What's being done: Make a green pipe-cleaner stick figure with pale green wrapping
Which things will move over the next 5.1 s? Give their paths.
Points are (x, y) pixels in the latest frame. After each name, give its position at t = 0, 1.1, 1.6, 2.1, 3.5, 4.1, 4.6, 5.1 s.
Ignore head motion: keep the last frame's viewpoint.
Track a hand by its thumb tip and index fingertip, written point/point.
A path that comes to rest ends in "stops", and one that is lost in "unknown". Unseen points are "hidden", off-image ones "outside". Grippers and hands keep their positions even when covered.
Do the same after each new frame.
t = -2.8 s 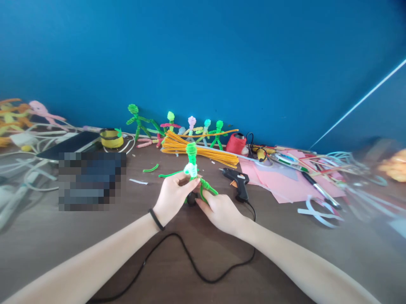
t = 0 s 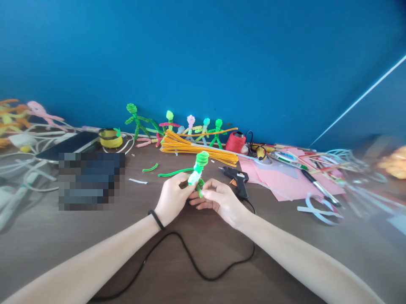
left hand: (196, 182)/(198, 181) (205, 187)/(206, 188) (208, 189)/(207, 188) (204, 185)/(202, 180) (203, 184)/(202, 180) (205, 186)/(204, 182) (207, 188)/(204, 183) (208, 191)/(205, 185)
right hand: (201, 194)/(207, 192) (214, 175)/(215, 180) (210, 182)/(209, 183) (205, 193)/(204, 187) (203, 195)/(203, 188) (202, 195)/(206, 190) (210, 182)/(209, 184) (209, 182)/(211, 185)

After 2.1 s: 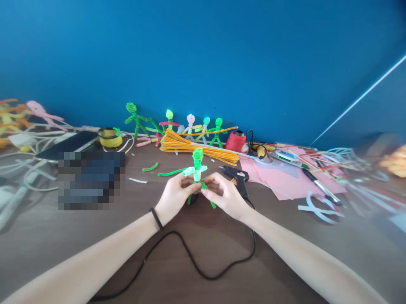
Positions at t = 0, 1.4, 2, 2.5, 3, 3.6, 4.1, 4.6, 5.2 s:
right hand: (204, 192)/(203, 186) (203, 195)/(203, 187) (202, 194)/(205, 190) (209, 181)/(209, 184) (209, 181)/(211, 184) (204, 189)/(204, 180) stops

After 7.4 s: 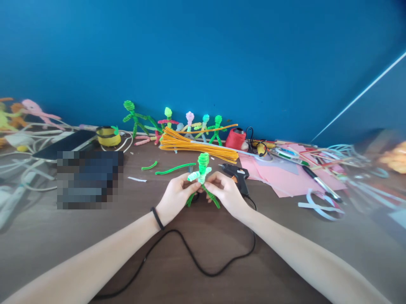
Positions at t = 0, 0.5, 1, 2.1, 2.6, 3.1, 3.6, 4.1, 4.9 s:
green pipe-cleaner stick figure with pale green wrapping: (202, 177) (202, 177) (201, 178) (198, 177) (199, 177) (202, 175) (213, 170) (216, 167) (222, 166)
long light blue pipe cleaner: (230, 149) (230, 149) (230, 149) (230, 149) (230, 149) (230, 149) (230, 149) (233, 147) (207, 120)
left hand: (204, 184)/(201, 183) (203, 183)/(200, 183) (202, 182)/(201, 182) (202, 181)/(199, 183) (203, 182)/(200, 183) (200, 180)/(200, 180) (189, 179)/(198, 169) (197, 140)/(200, 139) (184, 150)/(182, 154)
right hand: (204, 185)/(209, 186) (204, 185)/(205, 188) (204, 185)/(205, 190) (206, 187)/(202, 188) (207, 187)/(203, 189) (202, 185)/(200, 182) (210, 178)/(211, 185) (214, 175)/(213, 182) (218, 173)/(214, 174)

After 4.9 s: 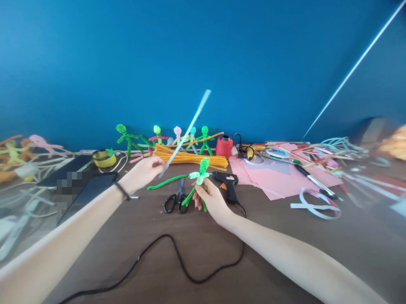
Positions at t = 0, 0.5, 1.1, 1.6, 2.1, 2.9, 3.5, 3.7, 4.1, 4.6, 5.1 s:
green pipe-cleaner stick figure with pale green wrapping: (200, 179) (200, 180) (203, 178) (198, 181) (197, 182) (191, 187) (197, 182) (199, 181) (195, 184) stops
long light blue pipe cleaner: (185, 138) (167, 225) (158, 226) (147, 227) (147, 230) (144, 233) (141, 233) (132, 220) (108, 223) (123, 210) (128, 212)
left hand: (164, 168)/(164, 171) (156, 222)/(146, 234) (190, 182)/(189, 184) (195, 194)/(192, 196) (193, 191)/(190, 197) (190, 180)/(190, 206) (188, 183)/(188, 195) (184, 188)/(182, 193) (185, 191)/(184, 198) (185, 189)/(182, 196) (187, 187)/(183, 197)
right hand: (196, 186)/(195, 187) (195, 188)/(196, 190) (199, 186)/(198, 187) (194, 188)/(194, 189) (198, 183)/(198, 187) (191, 192)/(194, 197) (197, 185)/(199, 188) (199, 183)/(201, 187) (196, 187)/(198, 188) stops

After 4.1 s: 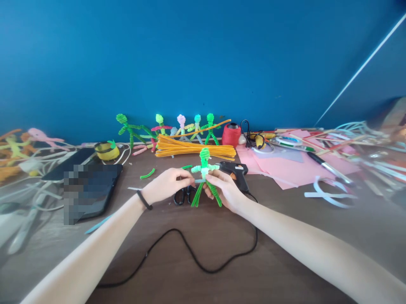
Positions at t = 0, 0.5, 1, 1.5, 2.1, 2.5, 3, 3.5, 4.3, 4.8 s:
green pipe-cleaner stick figure with pale green wrapping: (204, 172) (203, 173) (204, 172) (209, 168) (215, 163) (212, 164) (205, 172) stops
long light blue pipe cleaner: (114, 215) (129, 201) (135, 203) (143, 206) (163, 232) (149, 250) (117, 225) (138, 199) (129, 210) (143, 199)
left hand: (194, 180)/(193, 188) (193, 178)/(190, 186) (196, 176)/(192, 187) (202, 185)/(201, 193) (206, 185)/(205, 202) (206, 199)/(205, 212) (199, 182)/(201, 195) (188, 171)/(184, 186) (202, 190)/(201, 183) (198, 186)/(199, 183)
right hand: (206, 175)/(208, 177) (203, 181)/(204, 179) (204, 181)/(206, 178) (207, 176)/(210, 174) (212, 169)/(218, 168) (209, 171)/(214, 171) (204, 182)/(208, 177) (202, 183)/(207, 179) (203, 182)/(206, 178) (201, 180)/(201, 184)

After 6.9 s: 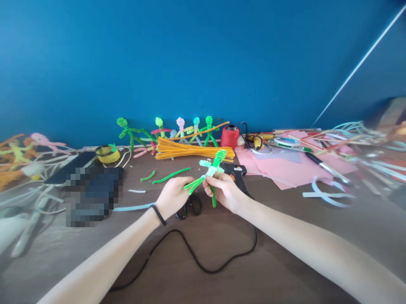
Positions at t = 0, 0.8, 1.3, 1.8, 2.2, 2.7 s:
long light blue pipe cleaner: (148, 206) (206, 185) (127, 231) (195, 179) (121, 224) (147, 214)
left hand: (197, 183)/(197, 192) (205, 195)/(205, 208) (200, 191)/(201, 204) (188, 175)/(187, 186) (192, 180)/(192, 191) (200, 189)/(203, 197)

